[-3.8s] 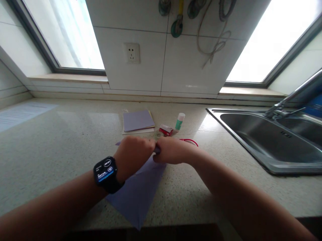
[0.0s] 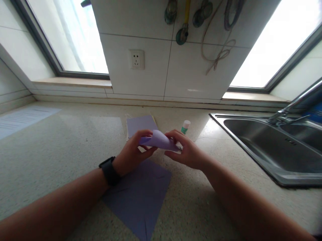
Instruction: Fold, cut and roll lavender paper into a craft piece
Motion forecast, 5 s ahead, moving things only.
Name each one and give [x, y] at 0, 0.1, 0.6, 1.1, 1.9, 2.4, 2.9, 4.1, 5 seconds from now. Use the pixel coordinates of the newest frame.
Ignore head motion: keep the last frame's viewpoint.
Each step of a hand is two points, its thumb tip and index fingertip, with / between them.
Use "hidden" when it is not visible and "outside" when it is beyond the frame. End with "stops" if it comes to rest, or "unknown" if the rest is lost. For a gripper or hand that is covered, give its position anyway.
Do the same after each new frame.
lavender paper roll: [160, 141] [161, 144] [156, 156] [157, 160] [182, 134] [159, 158] [153, 162] [156, 164] [155, 163]
flat creased lavender paper sheet: [139, 194] [139, 194] [139, 194] [133, 223] [154, 165] [143, 158] stops
left hand: [155, 148]/[152, 135] [153, 149]/[156, 141] [141, 154]/[151, 151] [127, 219]/[139, 183] [150, 184]/[156, 161] [144, 173]/[139, 174] [146, 185]/[156, 180] [150, 186]/[153, 188] [144, 181]/[149, 184]
right hand: [166, 153]/[163, 139] [168, 150]/[167, 144] [166, 167]/[162, 166] [169, 162]/[167, 159] [179, 146]/[180, 139] [168, 164]/[166, 158] [164, 170]/[160, 163] [165, 182]/[165, 182] [166, 175]/[162, 181]

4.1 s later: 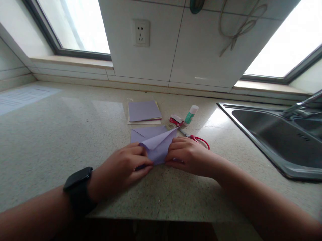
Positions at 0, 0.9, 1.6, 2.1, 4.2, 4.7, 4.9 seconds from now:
left hand: [150, 167]/[153, 169] [145, 162]/[150, 166] [148, 162]/[148, 164] [148, 162]/[150, 166] [146, 158]/[147, 158] [145, 155]/[145, 157] [146, 159]/[147, 157]
right hand: [166, 164]/[166, 165] [167, 158]/[163, 164] [167, 161]/[165, 162] [168, 161]/[165, 162] [169, 152]/[167, 155] [165, 153]/[166, 157] [165, 152]/[165, 156]

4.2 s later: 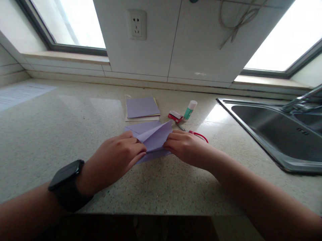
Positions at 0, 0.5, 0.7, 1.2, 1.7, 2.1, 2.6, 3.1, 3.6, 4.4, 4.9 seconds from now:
lavender paper roll: [155, 139] [153, 139] [154, 140] [153, 139] [153, 141] [153, 141] [152, 140] [153, 138] [151, 135] [154, 132] [154, 128]
left hand: [144, 154]/[145, 154] [143, 151]/[143, 153] [144, 155]/[145, 154] [143, 150]/[143, 153] [142, 149]/[145, 151] [145, 150]/[145, 152] [144, 149]/[144, 150] [140, 147]/[146, 137] [141, 144]/[144, 127] [153, 150]/[154, 135] [152, 146]/[152, 129]
right hand: [167, 148]/[165, 151] [163, 149]/[164, 152] [163, 148]/[164, 152] [163, 148]/[164, 152] [163, 147]/[163, 149] [163, 145]/[163, 148] [164, 145]/[163, 147] [162, 153]/[161, 137] [155, 157]/[159, 127] [155, 153]/[158, 125] [157, 141]/[157, 128]

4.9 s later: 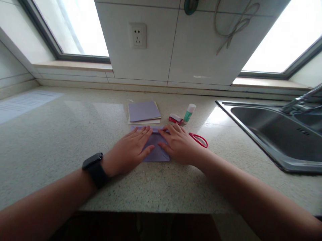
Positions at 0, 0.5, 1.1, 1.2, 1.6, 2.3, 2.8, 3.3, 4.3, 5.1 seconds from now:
lavender paper roll: [155, 131] [155, 129] [158, 126] [158, 126] [161, 126] [171, 123] [174, 125] [170, 119] [170, 128] [167, 135]
left hand: [153, 148]/[153, 131] [154, 142]/[154, 128] [150, 131]/[155, 124] [152, 130]/[155, 123] [157, 128]/[155, 130] [167, 130]/[167, 137] [168, 131]/[164, 144] [166, 126]/[164, 132] [162, 130]/[159, 135] [164, 139]/[159, 144]
right hand: [158, 143]/[158, 131] [165, 136]/[158, 128] [166, 129]/[163, 129] [166, 128]/[165, 130] [167, 127]/[163, 126] [176, 120]/[175, 115] [181, 120]/[177, 114] [176, 112]/[175, 110] [174, 119]/[173, 126] [169, 138]/[174, 140]

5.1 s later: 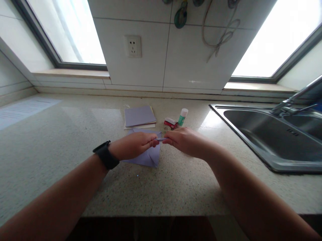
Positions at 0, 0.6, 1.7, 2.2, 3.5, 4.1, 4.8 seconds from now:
lavender paper roll: [161, 139] [161, 140] [162, 138] [158, 138] [158, 136] [157, 133] [153, 125]
left hand: [158, 142]/[153, 148] [160, 141]/[155, 152] [157, 139]/[154, 141] [154, 138]/[150, 142] [157, 137]/[154, 143] [158, 132]/[153, 143] [155, 120]/[154, 118]
right hand: [163, 141]/[167, 144] [164, 141]/[167, 141] [162, 140]/[163, 143] [161, 141]/[161, 145] [161, 137]/[164, 137] [161, 132]/[160, 133] [157, 131]/[154, 128]

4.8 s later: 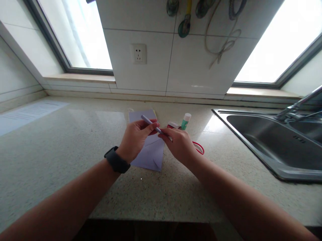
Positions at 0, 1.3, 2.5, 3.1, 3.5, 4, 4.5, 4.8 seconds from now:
lavender paper roll: [157, 129] [162, 136] [161, 143] [161, 144] [163, 139] [162, 135] [164, 135] [166, 133]
left hand: [159, 124]/[159, 122] [161, 141]/[162, 136] [155, 146]/[156, 148] [157, 145]/[156, 148] [159, 141]/[160, 140] [159, 139]/[160, 137] [162, 139]/[164, 136] [163, 136]/[164, 135]
right hand: [160, 135]/[158, 132] [166, 139]/[167, 137] [166, 147]/[164, 147] [163, 145]/[166, 148] [164, 140]/[164, 142] [165, 136]/[163, 135] [166, 137]/[167, 133] [169, 133]/[170, 130]

